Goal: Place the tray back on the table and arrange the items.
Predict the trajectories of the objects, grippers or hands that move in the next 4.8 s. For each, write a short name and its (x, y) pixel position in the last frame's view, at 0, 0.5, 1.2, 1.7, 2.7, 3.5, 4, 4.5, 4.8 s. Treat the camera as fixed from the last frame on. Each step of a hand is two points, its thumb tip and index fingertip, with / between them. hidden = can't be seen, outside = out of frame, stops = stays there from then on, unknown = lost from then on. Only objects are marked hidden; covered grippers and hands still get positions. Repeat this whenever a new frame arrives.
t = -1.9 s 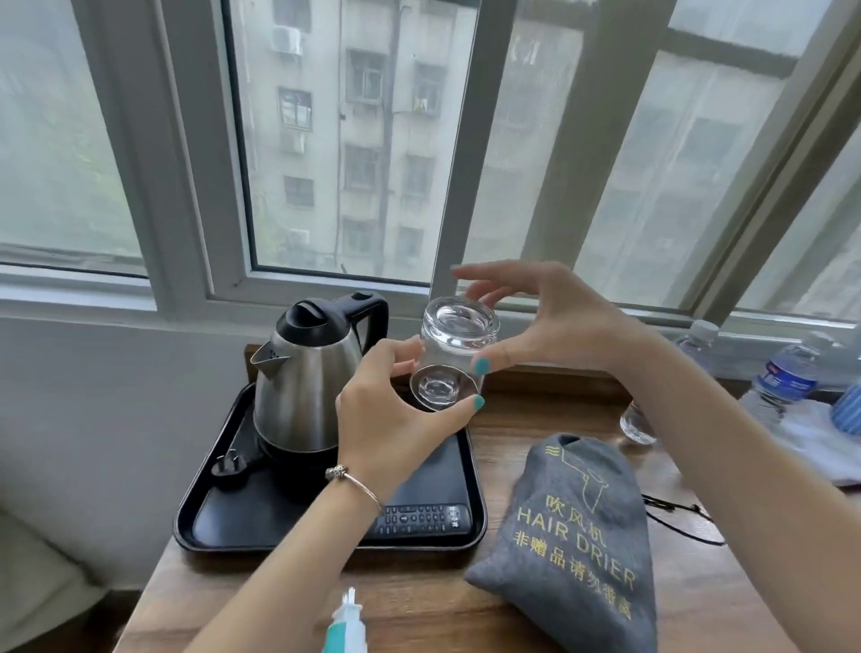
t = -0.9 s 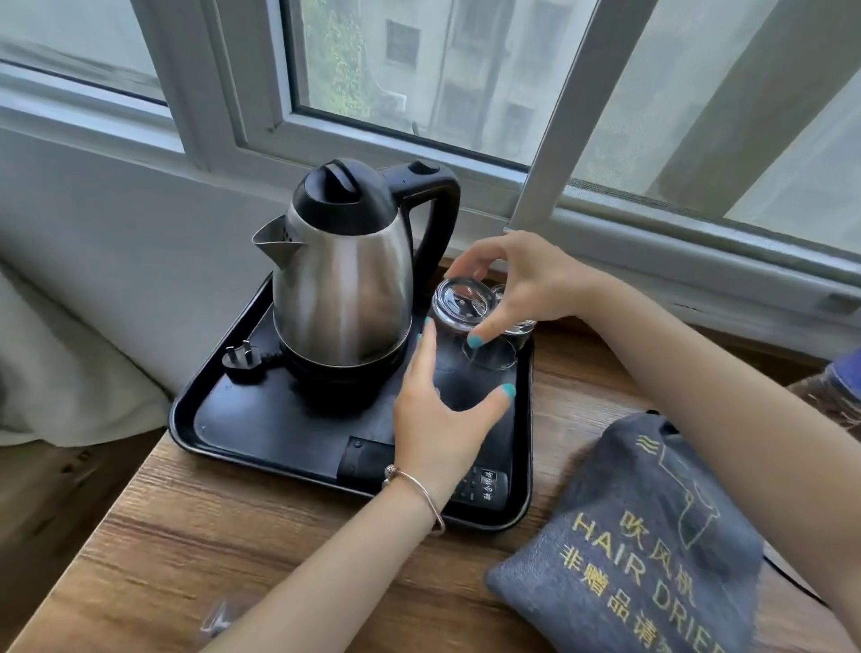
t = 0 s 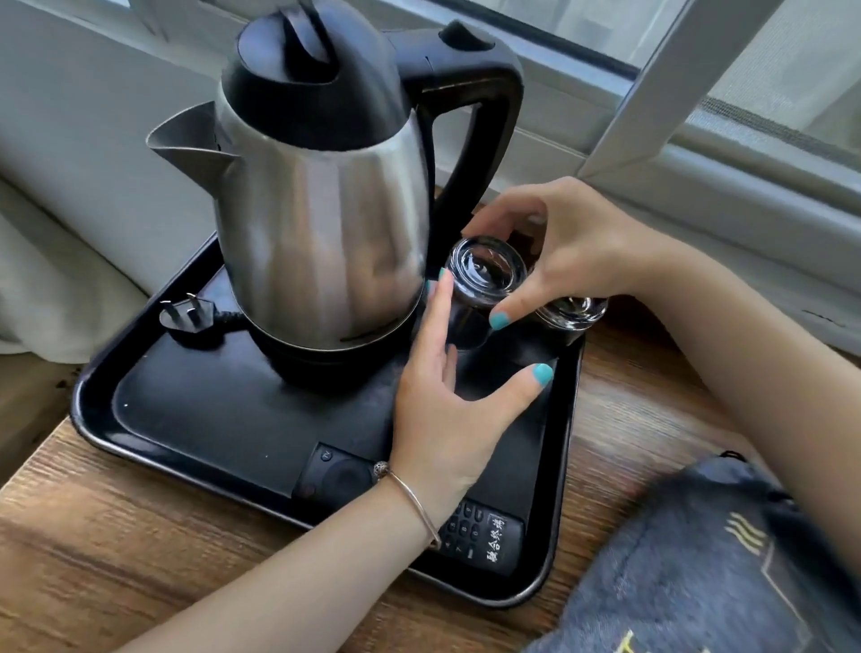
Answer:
gray hair dryer bag: (700, 579) (700, 579) (700, 579) (700, 579) (700, 579) (700, 579) (630, 577) (619, 571) (625, 565)
left hand: (547, 379)/(457, 270) (551, 363)/(453, 259) (554, 364)/(451, 250) (577, 374)/(460, 254) (691, 505)/(577, 321) outside/(793, 574) outside/(699, 483) outside/(758, 546) outside/(729, 525)
right hand: (487, 319)/(467, 233) (485, 311)/(467, 228) (508, 332)/(489, 212) (511, 329)/(523, 193) (771, 447)/(845, 243) outside outside outside outside

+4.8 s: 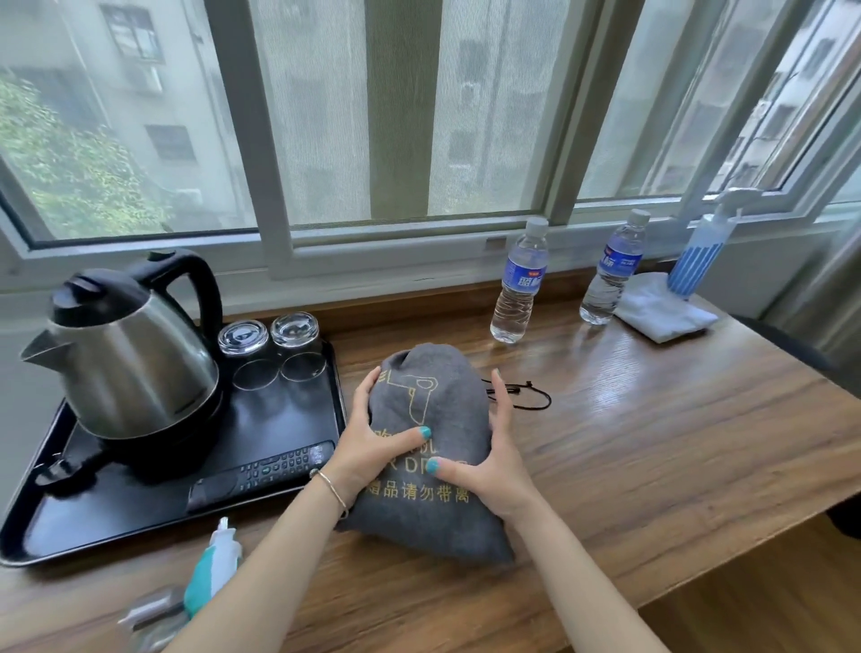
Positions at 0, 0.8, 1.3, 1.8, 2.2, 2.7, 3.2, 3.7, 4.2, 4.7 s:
gray hair dryer bag: (428, 444) (421, 408) (392, 375) (297, 361) (277, 341) (288, 360) stops
left hand: (429, 437)/(386, 369) (401, 409)/(341, 303) (368, 370)/(292, 279) (274, 362)/(180, 279) (261, 354)/(164, 273) (274, 412)/(188, 330) (260, 416)/(198, 335) (264, 445)/(253, 349) (260, 442)/(255, 350) (260, 450)/(260, 358)
right hand: (425, 470)/(490, 372) (443, 312)/(429, 264) (394, 414)/(409, 313) (302, 411)/(335, 270) (305, 374)/(304, 270) (312, 396)/(317, 307) (301, 425)/(319, 319) (307, 418)/(327, 313) (318, 441)/(332, 344) (320, 474)/(314, 437)

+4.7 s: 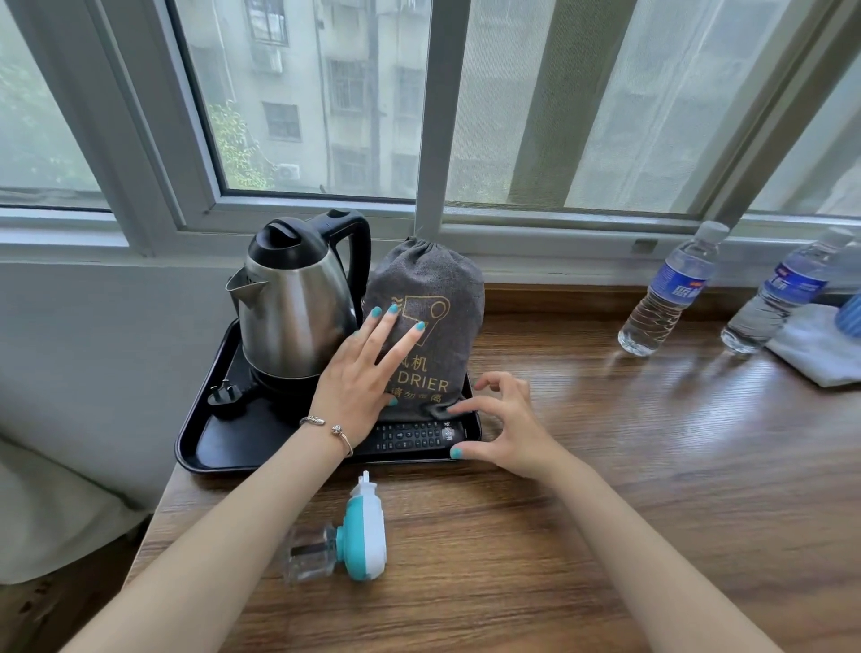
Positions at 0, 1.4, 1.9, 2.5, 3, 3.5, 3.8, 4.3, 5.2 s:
black remote control: (401, 438) (396, 433) (555, 449) (639, 489) (629, 479) (619, 480) stops
water bottle with blue label: (671, 291) (671, 291) (671, 291) (671, 291) (671, 291) (671, 291) (671, 291) (669, 290) (584, 345)
left hand: (390, 414)/(412, 325) (353, 429)/(357, 408) (492, 434)/(506, 414) (574, 482)/(587, 458) (583, 459)/(586, 446) (631, 376)/(628, 322) (644, 341)/(649, 281) (593, 337)/(613, 272) (452, 388)/(491, 323)
right hand: (449, 450)/(447, 413) (463, 437)/(461, 414) (614, 461)/(609, 437) (696, 503)/(692, 484) (691, 484)/(682, 466) (692, 385)/(687, 358) (701, 286)/(723, 248) (671, 268)/(699, 209) (587, 327)/(609, 245)

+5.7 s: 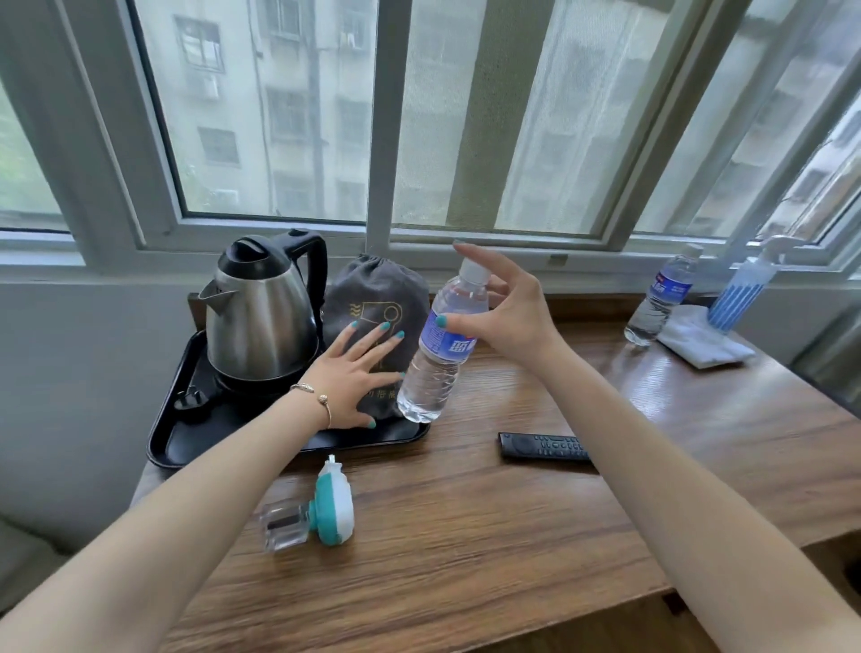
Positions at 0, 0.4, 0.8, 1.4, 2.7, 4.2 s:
water bottle with blue label: (443, 345) (416, 359) (415, 356) (410, 348) (412, 359) (408, 358)
left hand: (372, 420)/(405, 368) (380, 408)/(403, 366) (382, 400)/(408, 354) (372, 405)/(394, 343) (392, 396)/(391, 328) (632, 305)/(606, 254)
right hand: (443, 321)/(454, 249) (405, 335)/(416, 265) (407, 333)/(410, 265) (407, 328)/(398, 269) (411, 365)/(410, 283) (654, 329)/(652, 254)

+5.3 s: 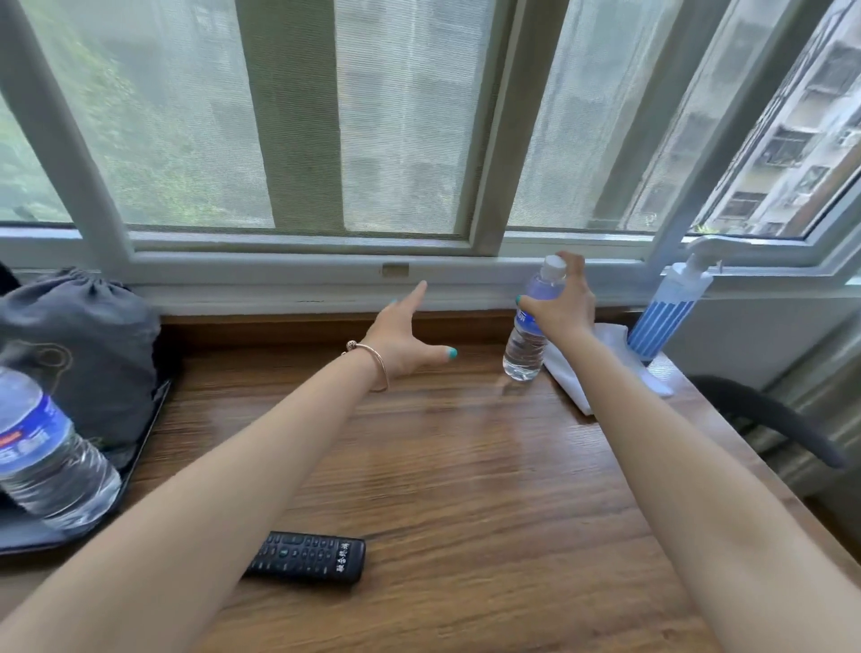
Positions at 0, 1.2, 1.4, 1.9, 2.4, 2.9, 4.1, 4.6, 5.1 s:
water bottle with blue label: (38, 451) (38, 451) (38, 451) (38, 451) (38, 451) (38, 451) (38, 451) (27, 436) (12, 442)
water bottle with blue label: (535, 319) (212, 456) (75, 503) outside outside outside outside outside outside
left hand: (455, 353)/(423, 281) (123, 491)/(166, 363) outside outside outside outside outside outside outside
right hand: (523, 299)/(552, 262) (133, 440)/(185, 327) outside outside outside outside outside outside outside

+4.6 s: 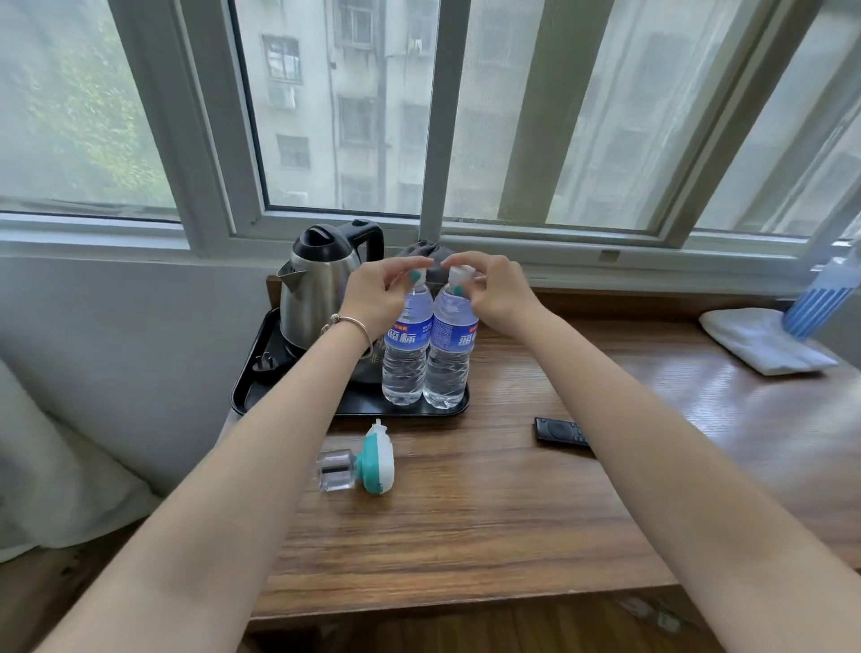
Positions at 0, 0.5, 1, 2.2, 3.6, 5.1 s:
teal and white plug-in mosquito repeller: (367, 463) (367, 463) (367, 463) (367, 463) (369, 464) (293, 360)
left hand: (411, 279)/(430, 262) (419, 272)/(430, 260) (421, 278)/(428, 258) (424, 337)/(411, 253) (355, 478)/(357, 417) (240, 356)/(240, 316)
right hand: (474, 290)/(444, 269) (460, 286)/(446, 262) (453, 282)/(455, 259) (453, 336)/(446, 264) (378, 486)/(385, 432) (295, 379)/(314, 349)

